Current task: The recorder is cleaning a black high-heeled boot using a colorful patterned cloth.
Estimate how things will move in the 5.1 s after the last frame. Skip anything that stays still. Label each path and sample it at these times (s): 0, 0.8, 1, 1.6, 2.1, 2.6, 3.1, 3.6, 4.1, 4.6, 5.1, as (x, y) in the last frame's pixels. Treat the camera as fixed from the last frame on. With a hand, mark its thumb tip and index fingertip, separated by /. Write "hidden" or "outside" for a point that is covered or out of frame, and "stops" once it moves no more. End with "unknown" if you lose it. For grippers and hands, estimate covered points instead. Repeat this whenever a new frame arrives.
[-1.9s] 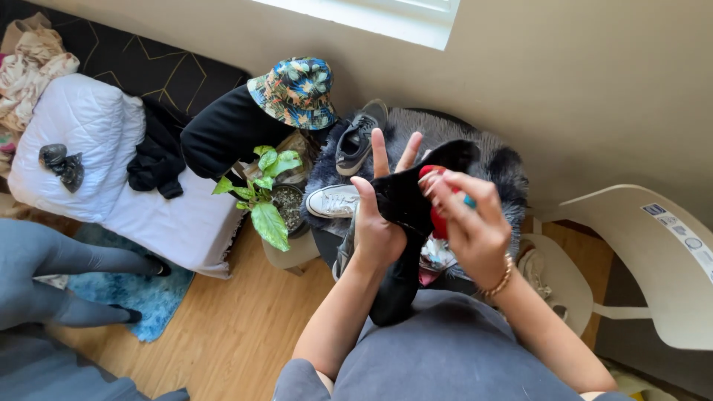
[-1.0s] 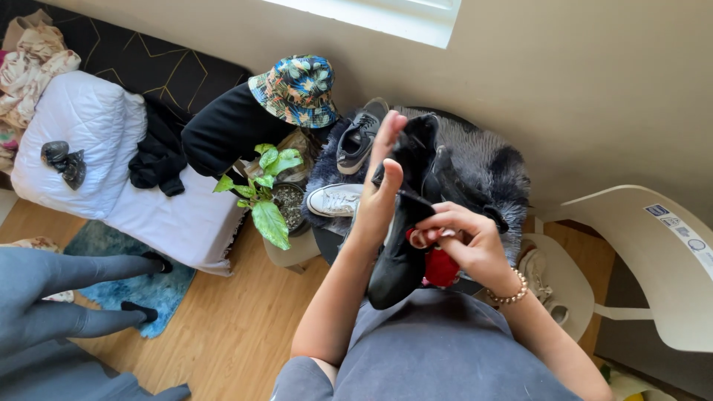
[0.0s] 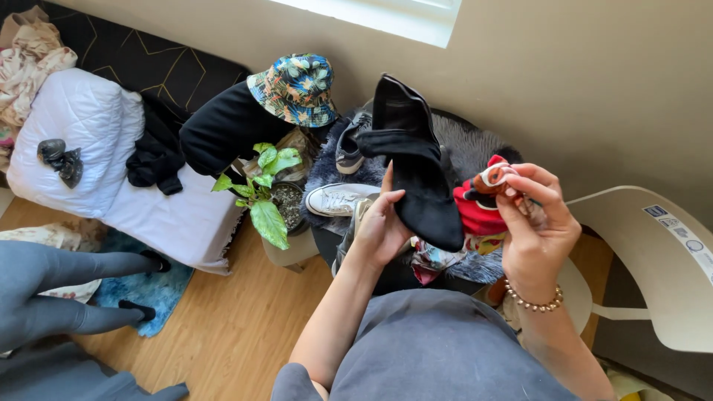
black high-heeled ankle boot: (412, 167) (432, 163) (431, 170) (431, 174) (460, 160) (446, 171) (452, 148) (428, 146) (395, 149) (397, 176) (415, 181)
red colorful patterned cloth: (483, 203) (462, 206) (440, 223) (451, 198) (440, 177) (432, 205) (445, 211) (437, 224) (442, 234) (444, 210) (479, 217)
left hand: (400, 194)/(395, 162) (378, 175)/(384, 152) (379, 176)/(388, 152) (391, 185)/(404, 164) (433, 205)/(423, 170) (433, 213)/(412, 168) (381, 188)/(377, 147) (368, 169)/(392, 163) (361, 169)/(387, 163) (376, 175)/(415, 178) (408, 191)/(428, 191)
right hand: (495, 195)/(511, 179) (439, 227)/(418, 224) (446, 212)/(422, 210) (442, 199)/(441, 177) (456, 194)/(444, 180) (439, 221)/(424, 211) (427, 241)/(409, 249) (436, 246)/(420, 268) (447, 262)/(425, 280) (454, 210)/(432, 212) (495, 212)/(481, 210)

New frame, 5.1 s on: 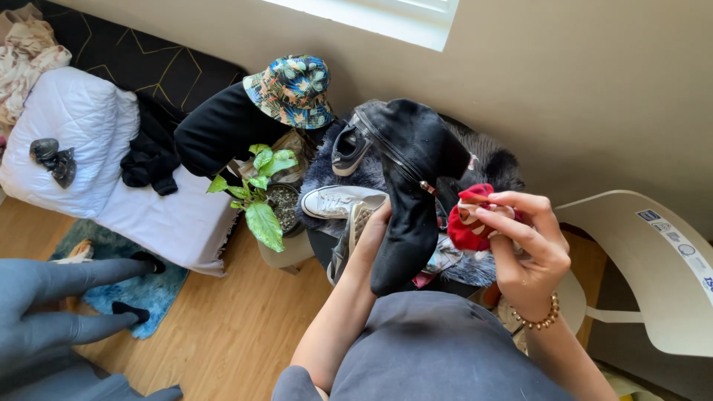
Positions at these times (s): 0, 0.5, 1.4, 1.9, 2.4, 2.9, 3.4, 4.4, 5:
black high-heeled ankle boot: (410, 184) (401, 188) (388, 191) (395, 202) (399, 208) (392, 204) (459, 148) (444, 184) (437, 169)
red colorful patterned cloth: (472, 221) (468, 199) (432, 238) (441, 193) (444, 207) (438, 207) (453, 236) (458, 254) (448, 241)
left hand: (403, 193)/(422, 194) (407, 195)/(413, 183) (408, 199)/(414, 197) (404, 212)/(421, 213) (391, 209)/(414, 208) (385, 200)/(411, 199) (408, 203)/(412, 191) (376, 181)/(407, 179) (392, 185)/(418, 195)
right hand: (488, 216)/(473, 214) (481, 206)/(452, 209) (447, 222)/(430, 203) (440, 195)/(425, 172) (433, 216)/(427, 208) (426, 214)/(428, 179) (438, 208)/(461, 190) (442, 250)/(457, 229) (435, 221)/(450, 220)

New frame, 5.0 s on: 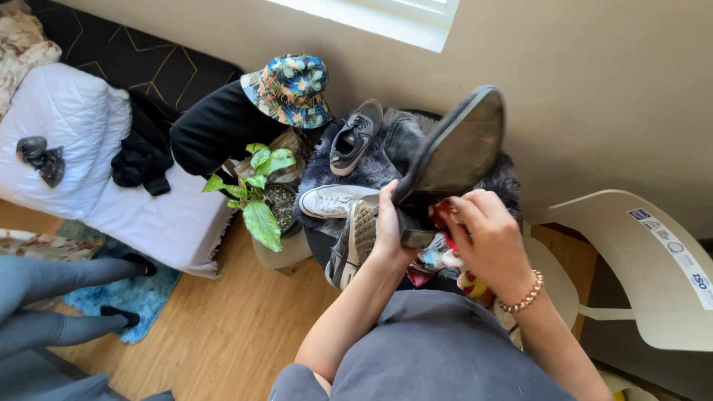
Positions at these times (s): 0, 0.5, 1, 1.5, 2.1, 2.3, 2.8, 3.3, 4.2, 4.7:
black high-heeled ankle boot: (437, 167) (425, 168) (428, 169) (437, 165) (414, 158) (378, 154) (403, 151) (418, 167) (398, 166) (394, 186)
red colorful patterned cloth: (451, 236) (440, 242) (425, 228) (438, 243) (429, 244) (452, 212) (453, 230) (440, 228) (464, 222) (456, 235)
left hand: (392, 183)/(418, 193) (386, 177)/(410, 180) (390, 177)/(415, 195) (390, 176)/(418, 190) (376, 176)/(407, 193) (363, 176)/(405, 189) (377, 178)/(415, 196) (380, 186)/(407, 205) (372, 192)/(406, 211) (380, 201)/(408, 215)
right hand: (437, 216)/(453, 215) (448, 216)/(414, 207) (432, 222)/(412, 213) (437, 215)/(411, 217) (433, 216)/(413, 214) (458, 204)/(440, 201) (465, 210)/(436, 209) (446, 220)/(426, 217) (480, 204)/(456, 215) (449, 238)/(451, 231)

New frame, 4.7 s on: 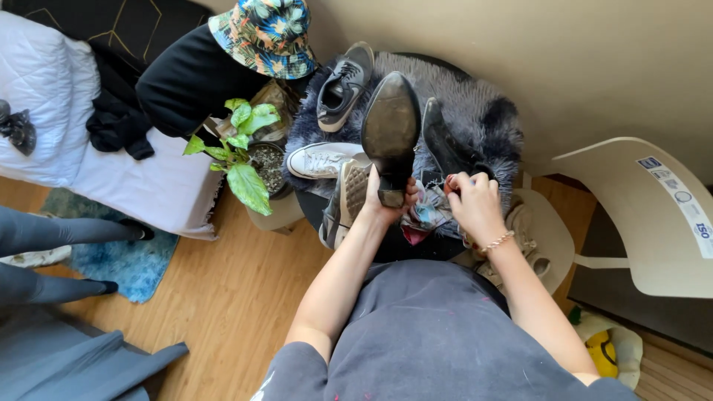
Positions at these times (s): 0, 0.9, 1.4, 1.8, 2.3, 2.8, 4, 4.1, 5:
black high-heeled ankle boot: (391, 139) (395, 116) (420, 109) (429, 102) (438, 108) (445, 111) (444, 114) (442, 112) (448, 109)
red colorful patterned cloth: (457, 192) (476, 236) stops
pale blue and pink rag: (426, 215) (449, 169) (433, 183) (427, 172) (421, 171) (413, 172) (414, 174) (433, 198) (456, 158)
left hand: (376, 157)/(407, 170) (369, 138)/(397, 157) (378, 122)/(407, 139) (377, 123)/(404, 135) (376, 132)/(407, 142) (378, 130)/(414, 141) (378, 135)/(413, 141) (379, 133)/(414, 140) (389, 142)/(415, 154)
right hand: (449, 195)/(452, 187) (475, 162)/(476, 163) (432, 175)/(442, 168) (442, 163)/(412, 162) (442, 171)/(408, 163) (437, 173)/(403, 162) (436, 175)/(400, 165) (445, 177)/(410, 167) (438, 149)/(433, 140)

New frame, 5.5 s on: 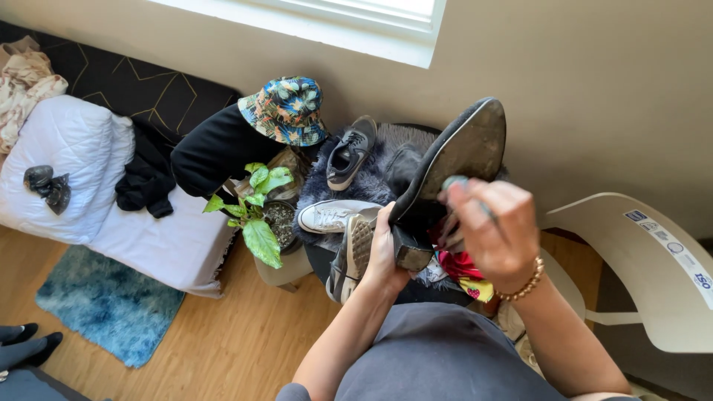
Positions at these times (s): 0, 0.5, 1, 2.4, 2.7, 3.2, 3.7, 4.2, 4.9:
black high-heeled ankle boot: (440, 178) (436, 183) (436, 182) (429, 191) (426, 195) (425, 195) (426, 192) (432, 189) (432, 173)
pale blue and pink rag: (455, 212) (475, 207) (473, 198) (471, 221) (500, 207) (495, 210) (482, 213) (475, 225) (417, 255)
left hand: (389, 198)/(412, 210) (388, 201)/(412, 209) (390, 195)/(413, 207) (370, 185)/(389, 208) (376, 194)/(389, 211) (375, 194)/(386, 209) (381, 201)/(391, 216) (385, 204)/(396, 216) (376, 192)/(403, 195)
right hand: (453, 190)/(449, 188) (470, 177)/(466, 173) (469, 174)/(460, 169) (450, 205)/(439, 207) (507, 152)/(506, 150) (506, 158)/(505, 154) (475, 173)/(468, 175) (462, 195)/(455, 194) (428, 237)/(411, 246)

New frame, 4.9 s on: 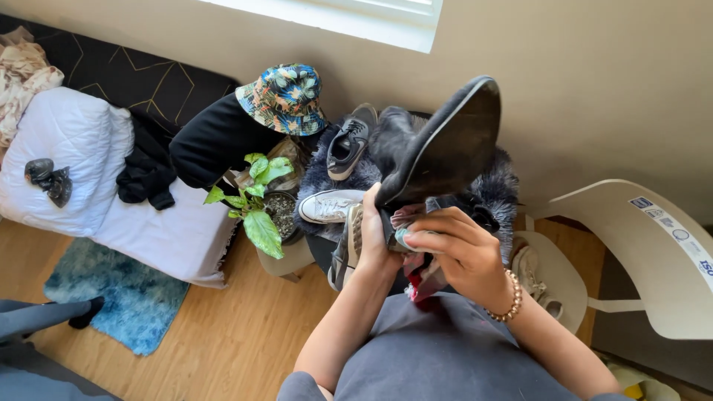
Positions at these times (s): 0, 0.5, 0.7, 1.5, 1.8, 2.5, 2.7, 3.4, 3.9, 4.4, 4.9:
black high-heeled ankle boot: (432, 162) (391, 141) (410, 144) (423, 161) (428, 167) (397, 167) (376, 167) (423, 167) (436, 159) (432, 144) (452, 150)
red colorful patterned cloth: (485, 264) (485, 264) (485, 264) (485, 264) (485, 264) (485, 264) (485, 264) (452, 230) (420, 212) (430, 204) (411, 223)
pale blue and pink rag: (414, 245) (415, 219) (400, 218) (410, 228) (408, 224) (403, 192) (427, 216) (426, 242) (426, 242) (426, 242) hidden
left hand: (375, 182)/(403, 184) (362, 182)/(389, 191) (366, 176)/(388, 195) (372, 184)/(395, 190) (366, 184)/(394, 189) (375, 179)/(379, 184) (371, 183)/(365, 184) (376, 192)/(392, 199) (378, 186)/(392, 193) (365, 172)/(382, 185) (378, 180)/(401, 180)
right hand: (427, 227)/(410, 237) (442, 228)/(413, 223) (411, 240)/(388, 238) (436, 225)/(410, 211) (443, 225)/(410, 216) (422, 199)/(405, 199) (443, 192)/(447, 180) (453, 224)/(462, 227) (432, 216)/(406, 212) (453, 218)/(455, 193) (454, 237)/(447, 208)

